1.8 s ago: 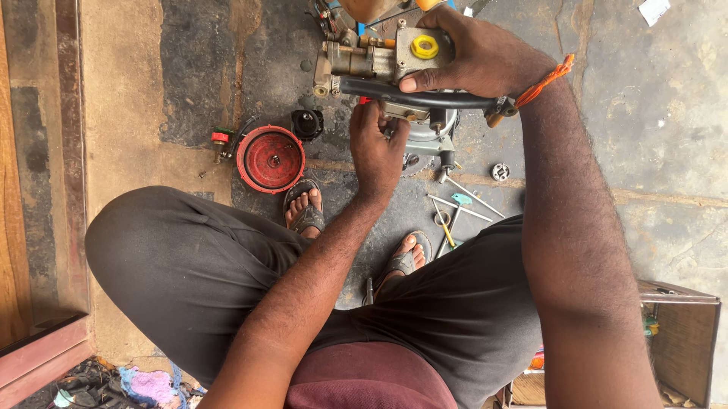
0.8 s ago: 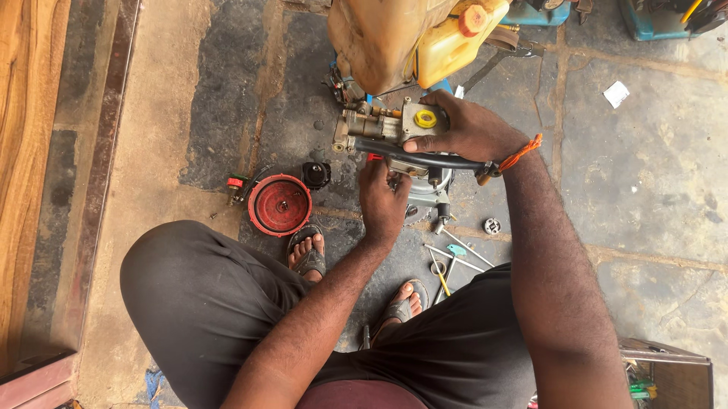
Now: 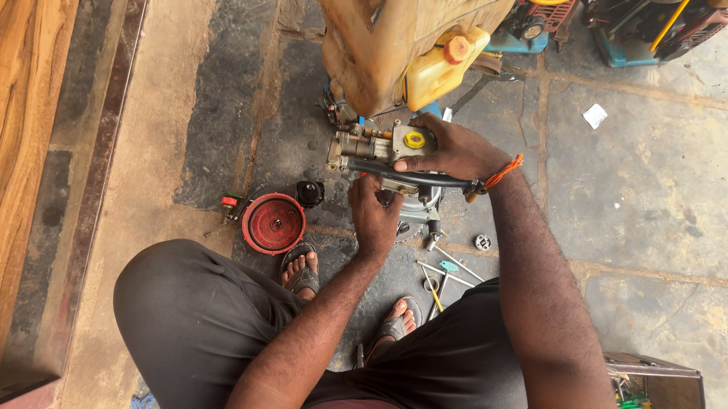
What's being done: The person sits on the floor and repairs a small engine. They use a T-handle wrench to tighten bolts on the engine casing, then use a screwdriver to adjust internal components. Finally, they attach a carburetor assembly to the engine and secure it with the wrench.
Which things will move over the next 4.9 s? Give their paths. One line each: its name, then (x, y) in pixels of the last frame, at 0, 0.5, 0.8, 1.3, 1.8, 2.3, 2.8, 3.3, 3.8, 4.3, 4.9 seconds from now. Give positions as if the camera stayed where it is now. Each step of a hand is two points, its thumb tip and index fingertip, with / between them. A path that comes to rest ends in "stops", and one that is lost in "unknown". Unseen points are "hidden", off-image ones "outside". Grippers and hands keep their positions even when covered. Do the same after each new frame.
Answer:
small engine with pump and yellow cap: (404, 170) (405, 170) (403, 173) (401, 173) (403, 173) (404, 173) (408, 173) (398, 181) (407, 191) (412, 189) (406, 187)
left hand: (400, 193)/(382, 175) (397, 193)/(383, 176) (397, 195)/(383, 182) (395, 196)/(383, 184) (395, 195)/(385, 184) (391, 192)/(386, 185) (386, 155)/(379, 156) (435, 165)/(373, 128) (426, 178)/(389, 126) (436, 189)/(425, 124) (433, 202)/(418, 130)
right hand: (398, 169)/(417, 123) (398, 169)/(418, 122) (397, 171)/(416, 124) (397, 173)/(416, 127) (398, 175)/(416, 126) (398, 173)/(416, 123) (401, 162)/(431, 138) (449, 173)/(419, 160) (463, 210)/(455, 211) (429, 253)/(418, 260) (279, 234)/(283, 225)

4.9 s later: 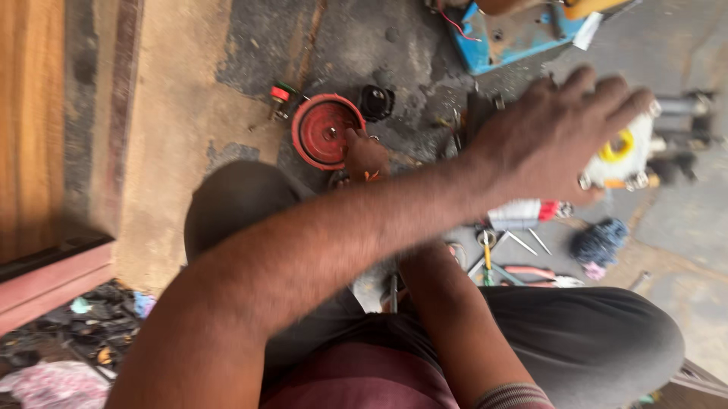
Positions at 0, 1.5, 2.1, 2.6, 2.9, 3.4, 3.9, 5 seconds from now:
small engine with pump and yellow cap: (563, 161) (506, 150) (509, 146) (571, 153) (584, 162) (584, 173) (583, 168) (588, 167)
small metal bolt: (331, 133) hidden hidden (335, 143) (388, 159) (538, 204) hidden hidden
left hand: (590, 193)/(634, 86) (572, 149)/(587, 102) (580, 154)/(592, 102) (586, 195)/(634, 92) (595, 197)/(655, 97) (599, 200)/(657, 99) (601, 195)/(650, 93) (608, 193)/(660, 92)
right hand: (346, 149)/(352, 139) (330, 134)/(331, 128) (323, 128)/(330, 123) (333, 148)/(335, 150) (398, 233)/(387, 219) (531, 207)/(535, 201) (522, 195)/(532, 205) (515, 192)/(540, 195)

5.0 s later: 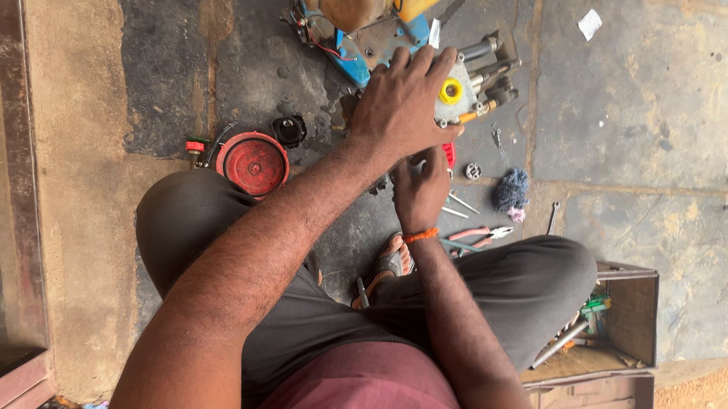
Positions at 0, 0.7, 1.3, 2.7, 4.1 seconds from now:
right hand: (399, 159)/(417, 155) (404, 158)/(418, 161) (403, 157)/(419, 158) (459, 149)/(453, 137) (422, 149)/(434, 145)

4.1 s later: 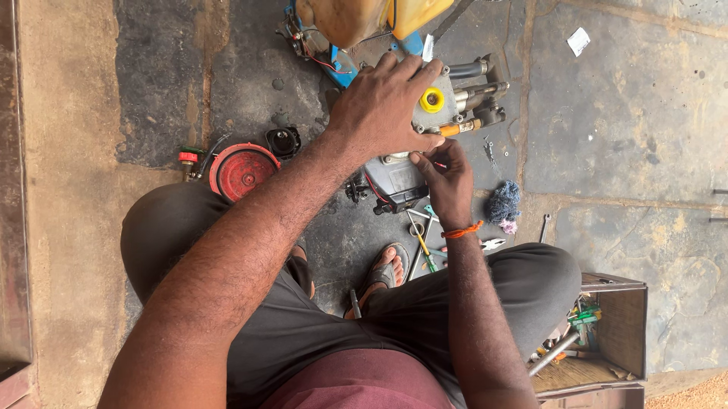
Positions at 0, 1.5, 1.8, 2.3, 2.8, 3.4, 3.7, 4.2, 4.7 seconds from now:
small engine with pump and yellow cap: (412, 134) (414, 132) (415, 134) (430, 139) (410, 128) (429, 138) (432, 137) (437, 139) (425, 138)
long metal T-handle wrench: (419, 252) (419, 252) (419, 252) (419, 252) (419, 252) (436, 255) (457, 287) (614, 234) (654, 176)
left hand: (437, 145)/(435, 61) (439, 143)/(437, 61) (438, 143)/(439, 58) (442, 150)/(449, 84) (415, 133)/(414, 75) (430, 142)/(432, 71) (429, 145)/(437, 66) (442, 143)/(454, 63) (444, 148)/(443, 67)
right hand: (415, 159)/(426, 155) (417, 157)/(430, 156) (431, 154)/(442, 152) (518, 299)/(512, 299) (421, 292)/(425, 289) (429, 287)/(437, 291) (460, 290)/(455, 295) (558, 289)/(553, 285) outside

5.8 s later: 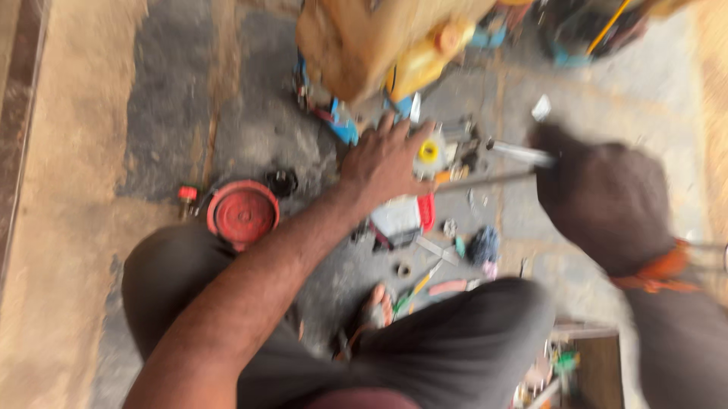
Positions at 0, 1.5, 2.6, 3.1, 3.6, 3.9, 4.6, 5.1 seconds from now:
small engine with pump and yellow cap: (407, 184) (416, 197) (413, 194) (414, 193) (414, 196) (415, 193) stops
long metal T-handle wrench: (512, 176) (515, 201) (530, 190) (511, 191) (523, 199) (517, 188) stops
left hand: (432, 192)/(430, 123) (431, 211)/(442, 143) (431, 210)/(441, 140) (432, 209)/(442, 138) (435, 205)/(445, 135) (431, 204)/(443, 134) (439, 205)/(447, 134) (445, 197)/(442, 125)
right hand: (534, 159)/(523, 121) (590, 157)/(572, 113) (568, 155)/(496, 173) (540, 160)/(530, 134) (589, 136)/(506, 143) (562, 135)/(576, 111) (570, 126)/(580, 172) (624, 125)/(602, 162)

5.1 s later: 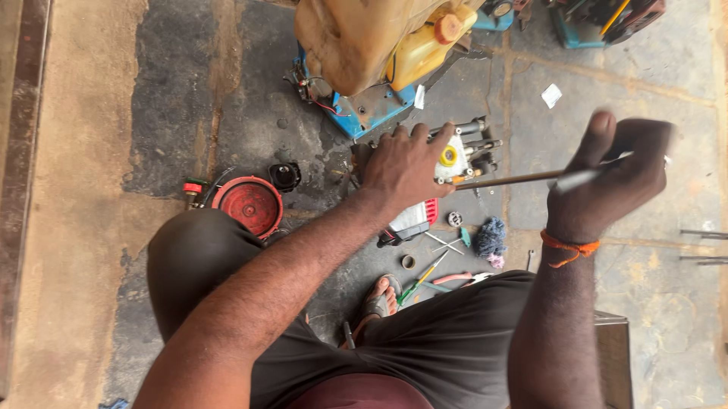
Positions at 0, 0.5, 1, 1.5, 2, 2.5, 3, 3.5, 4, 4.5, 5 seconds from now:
long metal T-handle wrench: (527, 178) (510, 205) (492, 191) (466, 184) (468, 195) (458, 188) (440, 200) (447, 192) (452, 194) (464, 193) (452, 203)
left hand: (449, 190)/(449, 115) (440, 187)/(437, 116) (442, 185)/(439, 115) (445, 187)/(443, 116) (444, 187)/(443, 118) (447, 180)/(433, 124) (441, 188)/(439, 119) (443, 184)/(441, 116) (440, 181)/(436, 113) (444, 177)/(429, 114) (440, 182)/(436, 112)
right hand: (639, 120)/(614, 158) (686, 200)/(573, 205) (589, 155)/(523, 137) (446, 211)/(424, 188) (465, 161)/(485, 92) (451, 152)/(393, 152) (445, 214)/(425, 196) (459, 193)/(442, 146) (462, 169)/(460, 106) (516, 142)/(421, 181) (472, 291)/(458, 163)

